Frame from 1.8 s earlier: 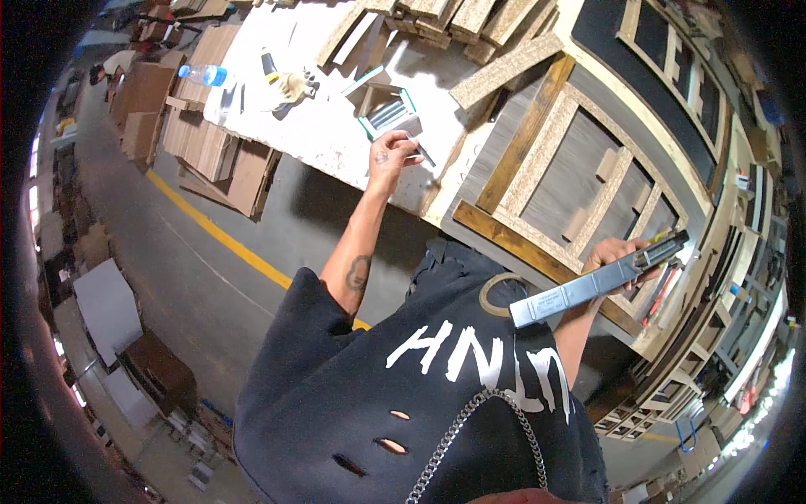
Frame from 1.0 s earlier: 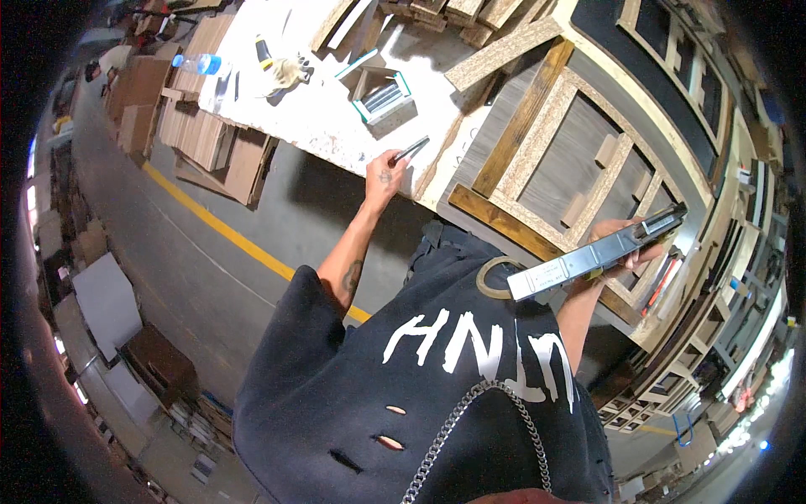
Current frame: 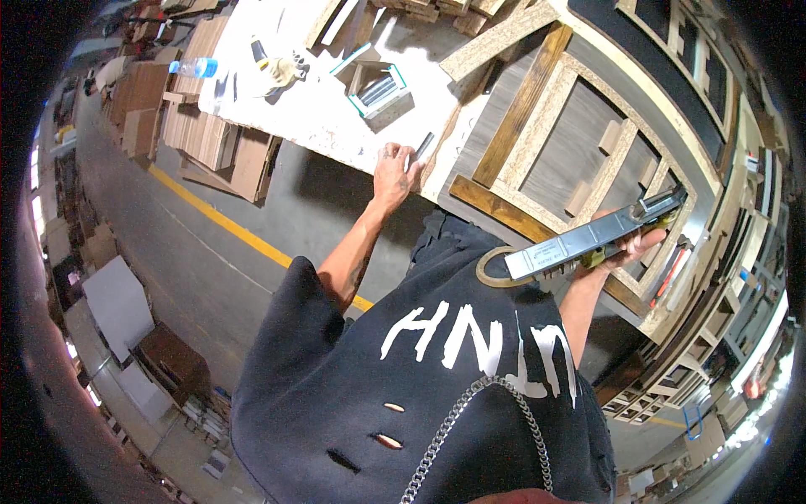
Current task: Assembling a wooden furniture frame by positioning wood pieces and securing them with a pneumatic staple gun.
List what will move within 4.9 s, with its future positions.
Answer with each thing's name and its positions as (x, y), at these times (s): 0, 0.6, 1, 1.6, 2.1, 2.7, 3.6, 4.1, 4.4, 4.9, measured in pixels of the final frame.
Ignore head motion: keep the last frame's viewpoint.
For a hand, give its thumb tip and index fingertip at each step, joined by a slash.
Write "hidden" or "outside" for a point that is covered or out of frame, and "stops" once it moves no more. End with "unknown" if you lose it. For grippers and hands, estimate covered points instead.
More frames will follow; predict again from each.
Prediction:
yellow pneumatic staple gun: (612, 234) (609, 231) (609, 233) (619, 234) (634, 255) (609, 236) (637, 230) (632, 231) (627, 234) (611, 236)
strip of metal staples: (409, 160) (402, 147) (399, 148) (479, 170) (640, 244) (614, 220) hidden hidden hidden hidden
left hand: (419, 163)/(409, 150) (401, 147)/(402, 156) (400, 146)/(396, 157) (481, 145)/(506, 110) (637, 253)/(653, 233) (619, 233)/(618, 212) (600, 225)/(598, 211) (601, 231)/(611, 213) (588, 232)/(601, 215) (575, 244)/(579, 223)
right hand: (659, 235)/(638, 227) (657, 236)/(643, 198) (660, 239)/(645, 202) (667, 244)/(649, 230) (670, 263)/(655, 253) (617, 226)/(608, 223) (625, 228)/(610, 202) (617, 223)/(607, 211) (611, 223)/(603, 213) (591, 220)/(581, 210)

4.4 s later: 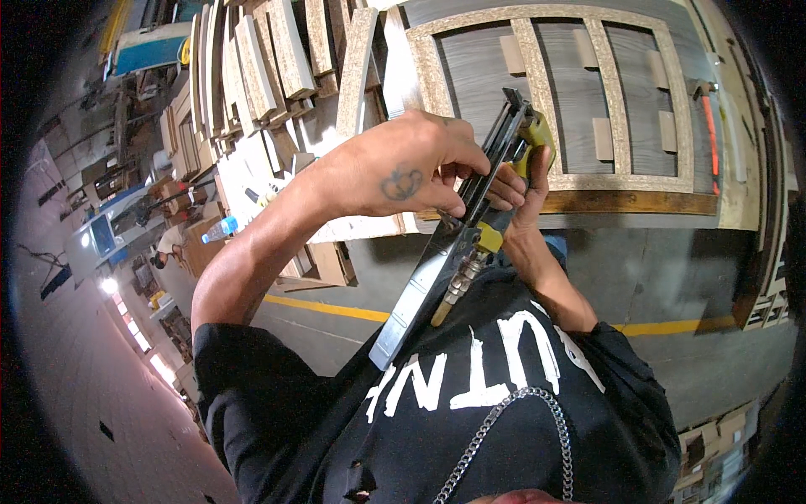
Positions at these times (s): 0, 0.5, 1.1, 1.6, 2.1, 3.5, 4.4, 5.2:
yellow pneumatic staple gun: (496, 173) (482, 187) (498, 193) (521, 190) (476, 242) (721, 115) (717, 128) (717, 128)
left hand: (458, 205)/(475, 171) (449, 228)/(461, 197) (462, 215)/(472, 174) (300, 245)/(362, 206) (285, 234)/(367, 164) (521, 234)/(514, 229) (433, 202)/(408, 202) (490, 60)/(485, 49)
right hand: (550, 147)/(511, 152) (532, 161)/(494, 167) (552, 162)/(504, 163) (585, 169)/(532, 159) (601, 241)/(495, 203) (717, 128)/(730, 117) (534, 76)/(571, 83) (527, 87)/(556, 91)

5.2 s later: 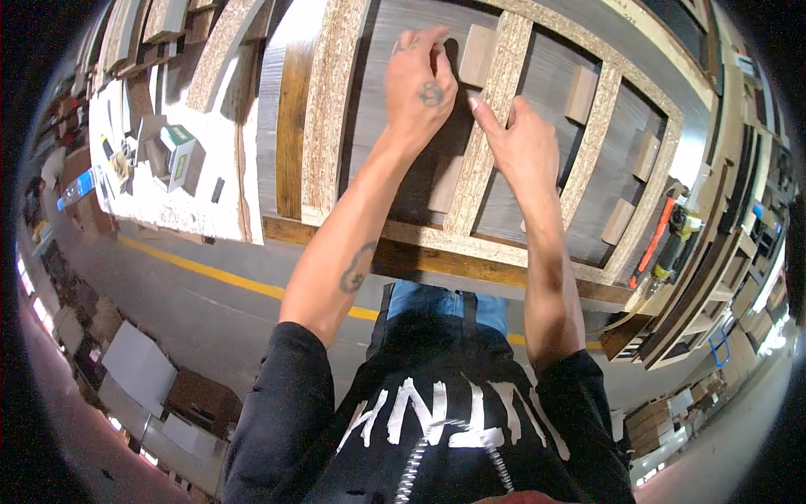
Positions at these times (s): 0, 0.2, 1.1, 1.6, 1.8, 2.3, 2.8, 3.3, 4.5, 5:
yellow pneumatic staple gun: (674, 242) (674, 242) (674, 242) (674, 242) (674, 242) (674, 242) (674, 242) (674, 242) (674, 242) (716, 252)
left hand: (445, 51)/(447, 33) (422, 69)/(394, 41) (356, 102)/(308, 69) (505, 97)/(429, 30) (522, 107)/(446, 38) (523, 114)/(458, 45) (520, 107)/(487, 36) (538, 110)/(505, 48) (545, 114)/(495, 47) (575, 111)/(514, 40)
right hand: (477, 107)/(511, 124) (481, 109)/(513, 136) (666, 153)/(677, 169) (659, 155)/(679, 168) (655, 154)/(673, 168) (664, 156)/(675, 165) (622, 176)/(629, 165) (530, 46)/(551, 73) (679, 248)/(697, 249) (709, 253)/(721, 254)

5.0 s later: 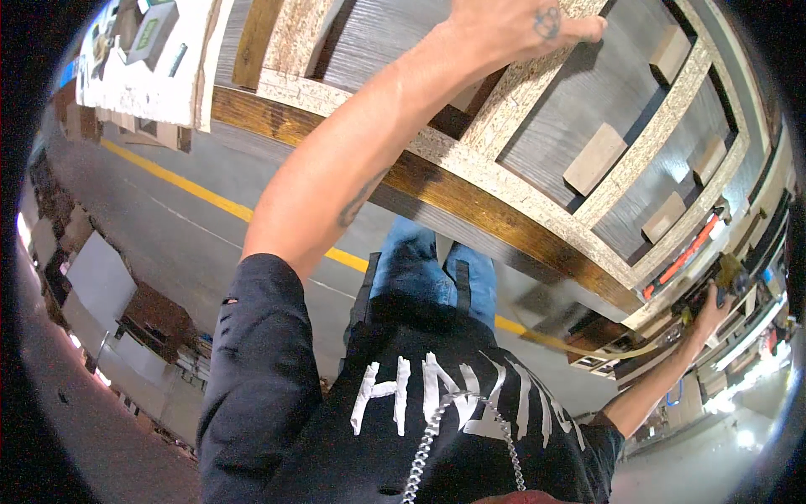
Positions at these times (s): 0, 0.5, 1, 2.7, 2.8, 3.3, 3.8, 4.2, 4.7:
yellow pneumatic staple gun: (723, 280) (650, 315) (573, 242) (542, 238) (539, 237) (695, 312) (691, 293) (684, 276) (685, 274)
left hand: (603, 27)/outside (608, 17)/outside (607, 14)/outside (609, 13)/outside (607, 15)/outside (602, 29)/outside (567, 23)/outside (672, 132)/(673, 55) (662, 128)/(665, 64)
right hand: (710, 280)/(720, 287) (641, 303)/(653, 275) (545, 262)/(563, 205) (538, 251)/(538, 207) (545, 253)/(543, 214) (676, 313)/(681, 310) (680, 294)/(685, 291) (672, 275)/(692, 270) (675, 267)/(695, 269)

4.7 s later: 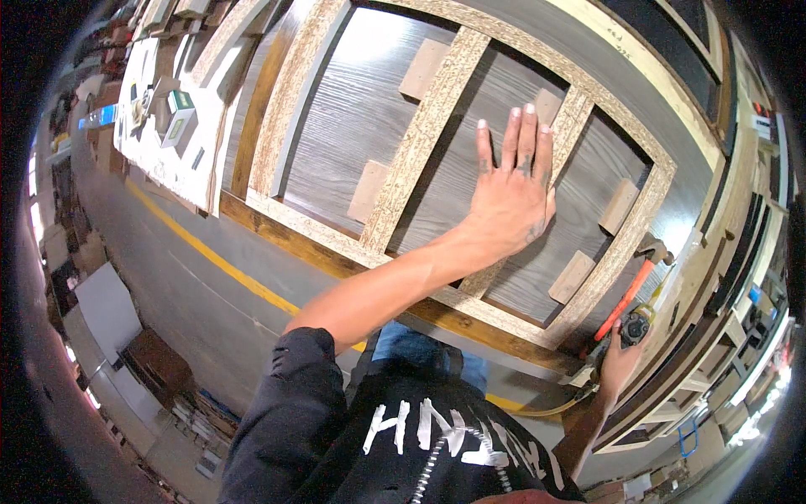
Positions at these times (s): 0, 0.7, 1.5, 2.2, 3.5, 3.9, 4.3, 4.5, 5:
yellow pneumatic staple gun: (635, 328) (635, 327) (635, 327) (555, 369) (516, 352) (519, 350) (515, 349) (513, 350) (511, 355)
left hand: (551, 192)/(540, 129) (543, 196)/(556, 135) (558, 197)/(577, 144) (558, 187)/(575, 140) (560, 190)/(561, 149) (540, 182)/(573, 143) (547, 179)/(575, 142) (557, 179)/(579, 140) (560, 185)/(582, 144)
right hand: (620, 323)/(648, 321) (602, 271)/(611, 278) (614, 333)/(649, 329) (547, 374)/(564, 346) (515, 374)/(519, 336) (518, 367)/(524, 331) (514, 363)/(521, 330) (514, 365)/(519, 333) (513, 371)/(516, 334)

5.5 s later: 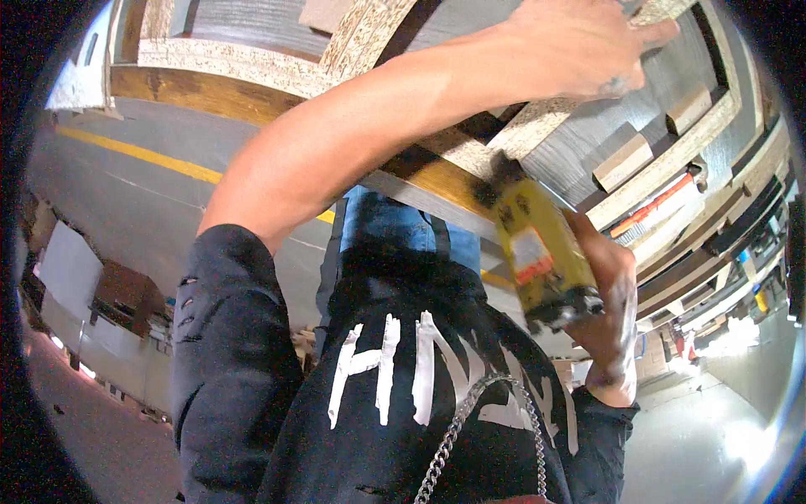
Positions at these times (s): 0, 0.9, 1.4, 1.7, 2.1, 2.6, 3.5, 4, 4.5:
yellow pneumatic staple gun: (540, 248) (642, 223) (645, 210) (676, 203) (709, 142) (709, 149) (709, 149) (706, 146) (698, 31)
right hand: (545, 279)/(556, 229) (624, 223)/(642, 222) (623, 201)/(630, 205) (661, 187)/(661, 201) (696, 138)/(712, 156) (645, 48)/(669, 89) (649, 49)/(672, 91) (690, 138)/(719, 150) (685, 35)/(697, 34)

